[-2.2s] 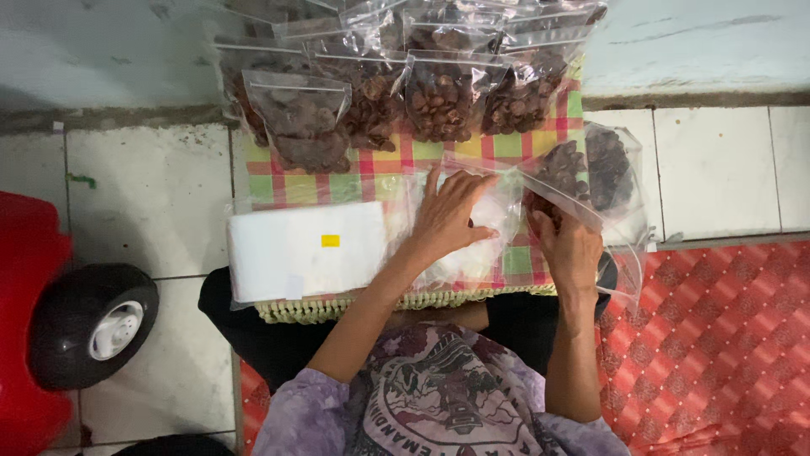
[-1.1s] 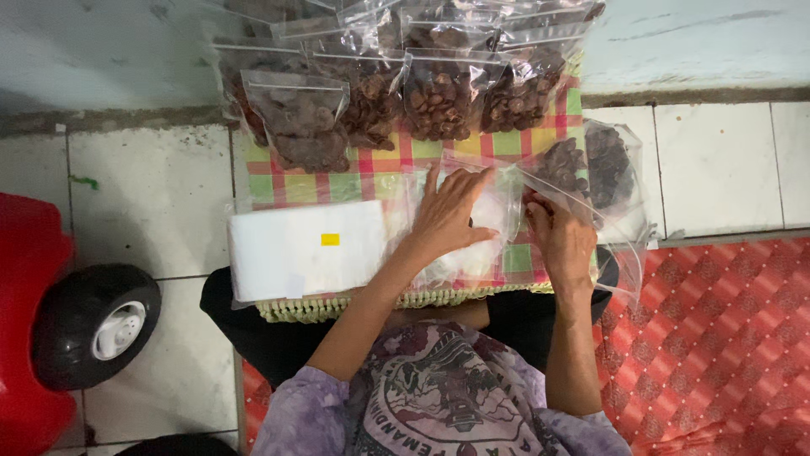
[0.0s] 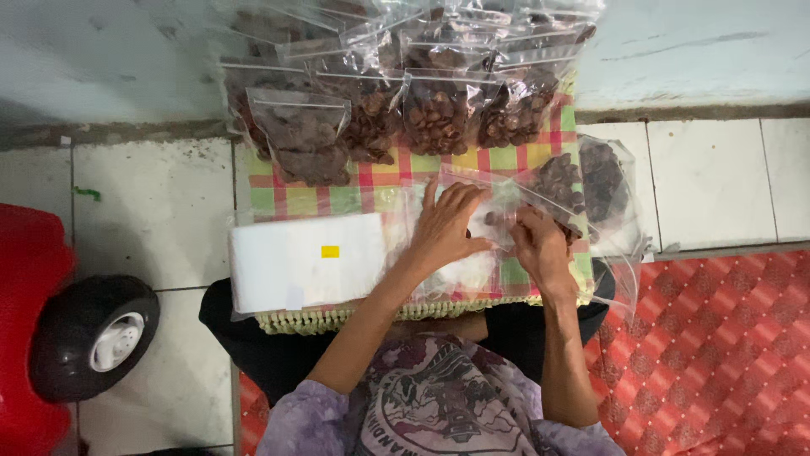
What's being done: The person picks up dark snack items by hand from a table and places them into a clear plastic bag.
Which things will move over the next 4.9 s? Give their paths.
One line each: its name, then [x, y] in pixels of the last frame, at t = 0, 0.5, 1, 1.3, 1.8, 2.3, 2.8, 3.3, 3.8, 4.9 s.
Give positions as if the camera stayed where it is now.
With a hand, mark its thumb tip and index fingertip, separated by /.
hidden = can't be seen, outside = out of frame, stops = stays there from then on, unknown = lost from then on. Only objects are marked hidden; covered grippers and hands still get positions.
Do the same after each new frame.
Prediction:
dark brown snack piece: [491, 218] [472, 217] stops
dark brown snack piece: hidden hidden [523, 230] [523, 229] [482, 219] [479, 233] stops
right hand: [512, 224]/[511, 223] [552, 243]/[547, 228] [526, 238]/[531, 225] [525, 234]/[531, 225] [507, 227]/[505, 225] [545, 225]/[544, 222] [547, 219]/[556, 207] [550, 218]/[553, 195] [562, 254]/[567, 229] [558, 250]/[556, 229]

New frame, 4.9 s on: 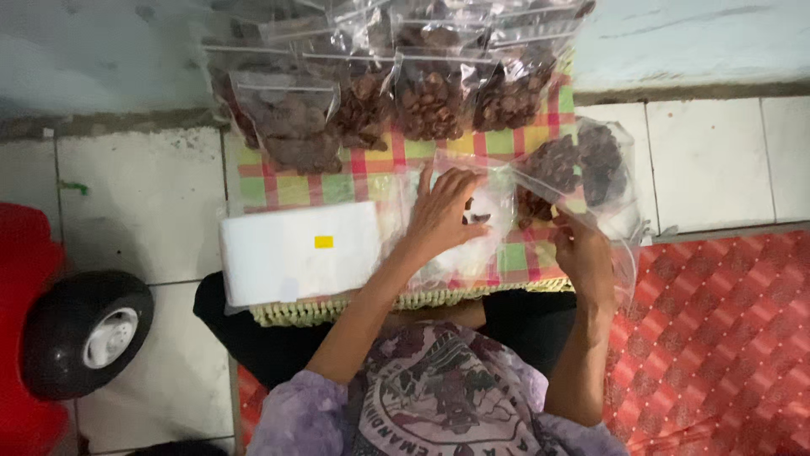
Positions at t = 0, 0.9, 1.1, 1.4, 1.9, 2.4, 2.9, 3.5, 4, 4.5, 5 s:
few dark brown snack pieces: hidden hidden hidden hidden hidden hidden hidden [542, 218] [531, 211] [527, 207] [518, 202]
right hand: [557, 235]/[556, 213] [557, 219]/[559, 209] [560, 221]/[560, 208] [523, 225]/[537, 187] [547, 214]/[560, 212] [551, 233]/[553, 217] [548, 218]/[555, 210] [552, 225]/[551, 214] [530, 220]/[537, 205] [514, 209]/[528, 195] [515, 211]/[518, 196]

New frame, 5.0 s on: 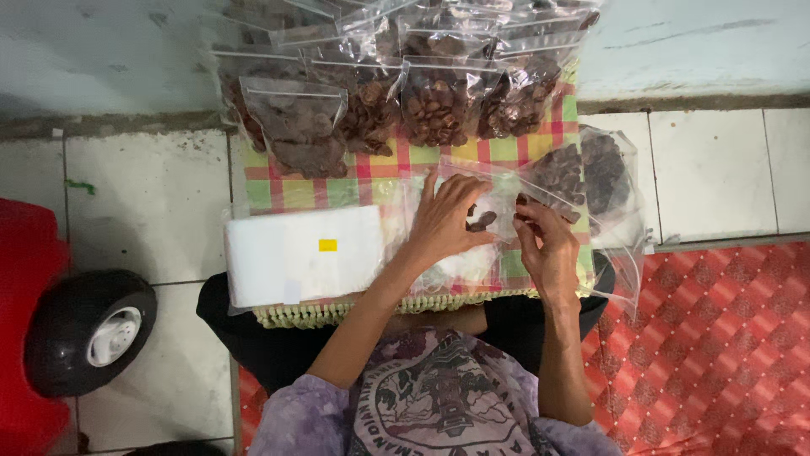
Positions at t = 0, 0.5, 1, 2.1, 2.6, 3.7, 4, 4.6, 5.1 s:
small clear zip bag: [471, 219] [473, 219] [480, 219] [488, 232] [493, 230] [495, 245] stops
few dark brown snack pieces: [520, 210] [485, 210] [479, 210] hidden [468, 232] [462, 241] [457, 248] [462, 251] [461, 255]
left hand: [496, 242]/[489, 185] [501, 242]/[490, 185] [494, 242]/[492, 185] [509, 253]/[516, 208] [419, 200]/[403, 167] [458, 261]/[454, 216] [457, 263]/[451, 211] [460, 263]/[455, 218] [466, 268]/[468, 238]
right hand: [517, 219]/[520, 205] [524, 225]/[534, 190] [522, 220]/[540, 175] [487, 238]/[481, 214] [513, 216]/[485, 209] [496, 245]/[474, 208] [499, 251]/[475, 217] [516, 239]/[492, 222] [505, 253]/[482, 245]

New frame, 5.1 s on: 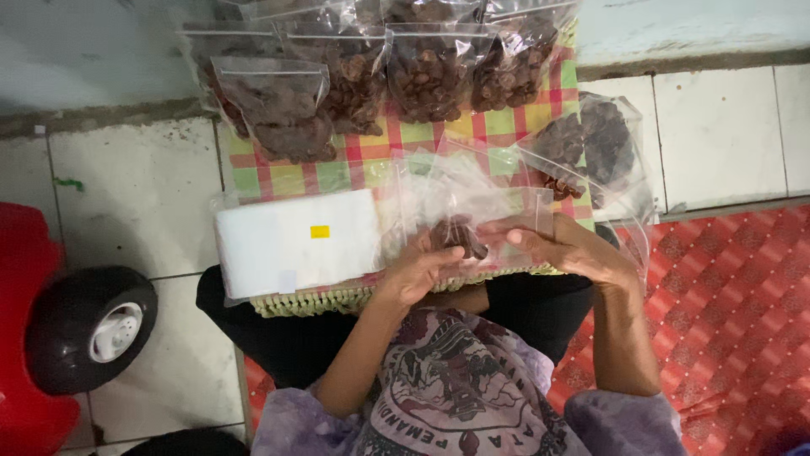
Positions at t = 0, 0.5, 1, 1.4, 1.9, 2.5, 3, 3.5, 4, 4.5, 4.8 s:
small clear zip bag: [491, 231] [488, 232] [488, 235] [489, 234] [468, 205] [473, 195] stops
few dark brown snack pieces: [458, 238] [452, 241] [452, 239] [450, 236] [432, 208] [435, 199] stops
left hand: [464, 251]/[466, 219] [447, 225]/[444, 196] [452, 249]/[447, 199] [450, 245]/[450, 202] [434, 219]/[431, 183] [438, 210]/[434, 175] stops
right hand: [503, 234]/[479, 227] [494, 236]/[470, 221] [506, 234]/[482, 202] [527, 223]/[482, 211] [570, 218]/[567, 197] [583, 202]/[586, 209] [551, 204]/[555, 182] [572, 221]/[571, 206] [567, 212]/[575, 203] [575, 220]/[572, 213] [574, 211]/[579, 205]

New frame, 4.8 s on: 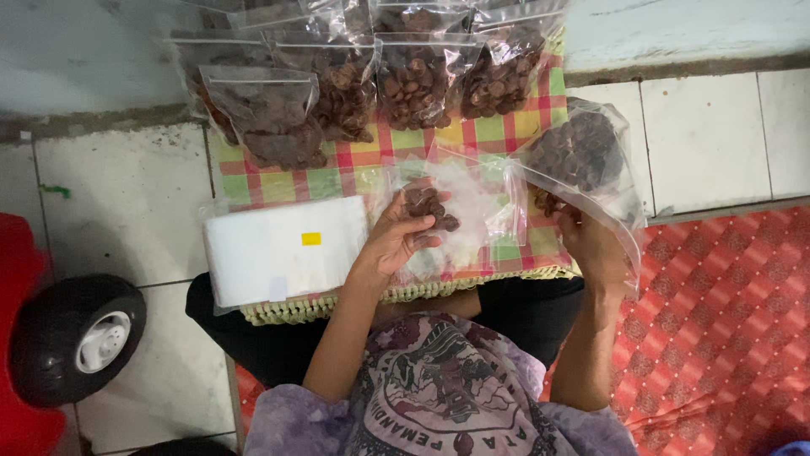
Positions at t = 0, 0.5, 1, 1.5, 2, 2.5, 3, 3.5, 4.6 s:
few dark brown snack pieces: hidden hidden hidden hidden [562, 215] [547, 205] [546, 204] [516, 204] [454, 198]
right hand: [564, 215]/[570, 209] [567, 213]/[576, 208] [567, 199]/[580, 204] [551, 206]/[572, 205] [552, 220]/[563, 207] [535, 212]/[551, 202] [530, 210]/[547, 197] [529, 210]/[525, 197] [536, 216]/[516, 183]

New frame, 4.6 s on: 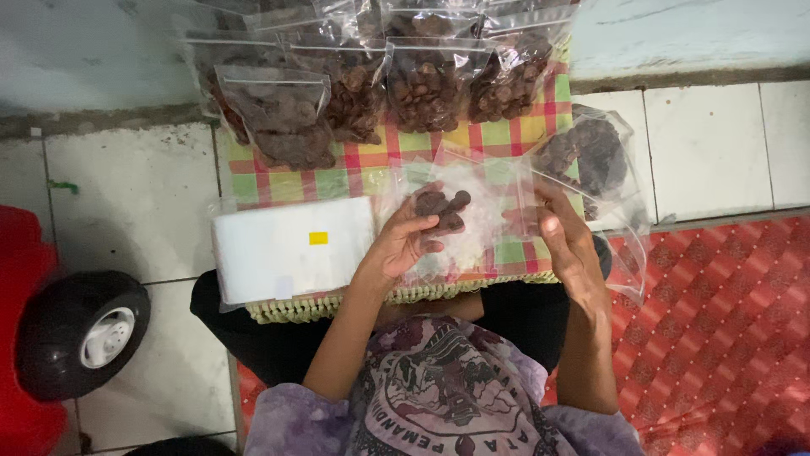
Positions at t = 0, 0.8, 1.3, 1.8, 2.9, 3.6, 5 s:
small clear zip bag: [476, 208] [483, 221] [480, 233] [473, 232] [467, 234] [460, 209] [465, 206]
few dark brown snack pieces: [437, 213] [444, 220] [442, 234] [434, 235] hidden hidden hidden
few dark brown snack pieces: [461, 200] [464, 207] [460, 221] [453, 223] hidden hidden hidden
left hand: [438, 219]/[440, 185] [427, 258]/[437, 223] [458, 274]/[433, 202] [435, 255]/[424, 223] [493, 278]/[483, 189] [482, 216]/[478, 137] [481, 224]/[495, 154]
right hand: [542, 218]/[522, 186] [517, 237]/[502, 212] [514, 251]/[499, 269] [510, 249]/[500, 212] [493, 237]/[480, 223] [541, 232]/[543, 214] [554, 217]/[552, 203]

